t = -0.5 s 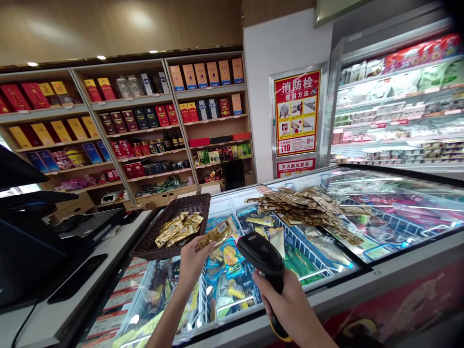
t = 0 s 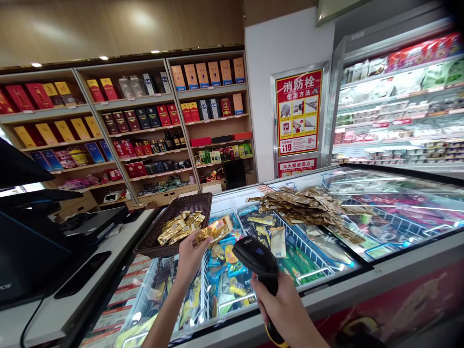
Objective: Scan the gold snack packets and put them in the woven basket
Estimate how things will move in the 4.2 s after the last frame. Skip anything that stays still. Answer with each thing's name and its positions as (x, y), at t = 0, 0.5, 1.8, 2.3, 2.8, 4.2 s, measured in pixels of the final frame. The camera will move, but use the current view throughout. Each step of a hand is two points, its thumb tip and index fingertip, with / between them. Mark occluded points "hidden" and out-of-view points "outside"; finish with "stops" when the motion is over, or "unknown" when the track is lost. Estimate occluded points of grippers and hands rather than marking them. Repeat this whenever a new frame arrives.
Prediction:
black barcode scanner: (260, 263) (270, 271) hidden hidden (307, 270) (261, 254)
gold snack packet: (215, 231) (214, 250) hidden hidden hidden hidden
gold snack packet: hidden hidden hidden hidden (267, 225) (223, 233)
left hand: (213, 237)/(209, 233) (208, 249)/(204, 248) (307, 219)/(307, 212) (310, 221)/(317, 219) (257, 223)/(257, 225) (217, 236)/(213, 235)
right hand: (249, 275)/(251, 287) (259, 283)/(266, 297) unknown

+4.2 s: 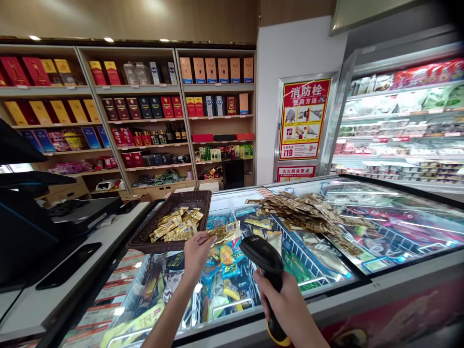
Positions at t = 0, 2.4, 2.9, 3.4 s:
black barcode scanner: (265, 260) hidden hidden (290, 288)
gold snack packet: hidden (289, 227) (279, 260) (243, 249)
left hand: (217, 237)/(213, 236) (299, 240)/(296, 235) (271, 272)/(266, 261) (239, 247)/(238, 251)

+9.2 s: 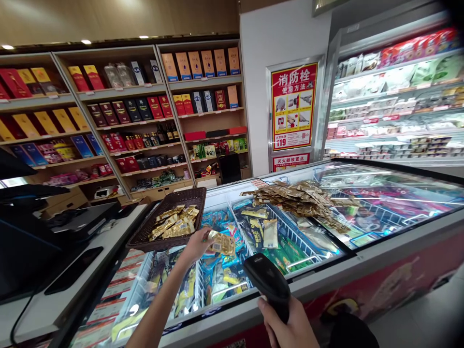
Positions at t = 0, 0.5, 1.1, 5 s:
black barcode scanner: (269, 281) (251, 266) (247, 265) hidden
gold snack packet: (221, 244) (218, 226) (214, 225) hidden
left hand: (217, 241)/(213, 235) (210, 230)/(205, 229) (208, 230)/(206, 224) (221, 245)/(221, 241)
right hand: (255, 293)/(259, 305) (238, 276)/(243, 284) (236, 274)/(239, 283) unknown

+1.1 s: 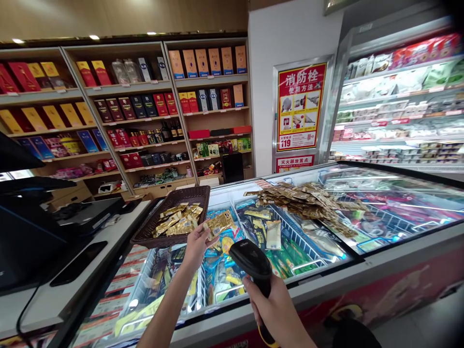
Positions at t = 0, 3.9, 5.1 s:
black barcode scanner: (254, 265) hidden (262, 251)
gold snack packet: hidden (231, 239) (191, 218)
left hand: (213, 228)/(211, 222) (226, 243)/(225, 240) (184, 221)/(182, 218)

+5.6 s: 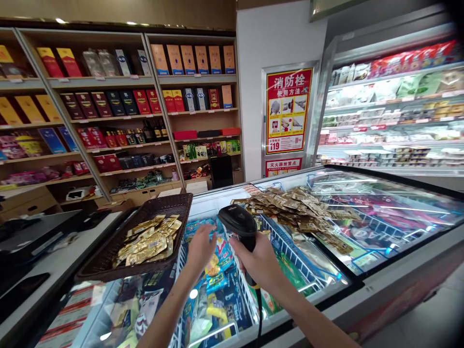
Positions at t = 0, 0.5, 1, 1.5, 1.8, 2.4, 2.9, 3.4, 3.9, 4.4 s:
black barcode scanner: (241, 226) (245, 216) (248, 209) (239, 217) (245, 216) (229, 227) (222, 238) (217, 242) (219, 241) (223, 239)
gold snack packet: hidden hidden hidden hidden (208, 231) (190, 225) (182, 226) (187, 227) (179, 227) (156, 238)
left hand: (215, 232)/(217, 229) (283, 230)/(275, 221) unknown

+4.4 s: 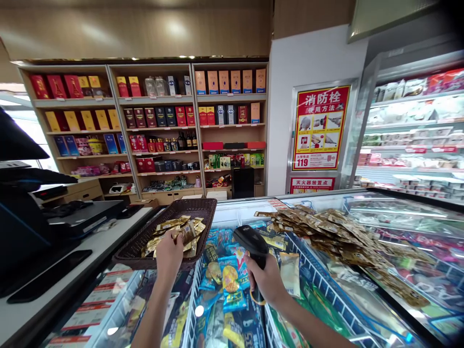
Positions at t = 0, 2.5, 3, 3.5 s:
black barcode scanner: (253, 246) (267, 221) (266, 217) (272, 223)
right hand: (243, 254)/(246, 263) (258, 227)/(261, 232) (259, 223)/(260, 228) (263, 227)/(265, 241)

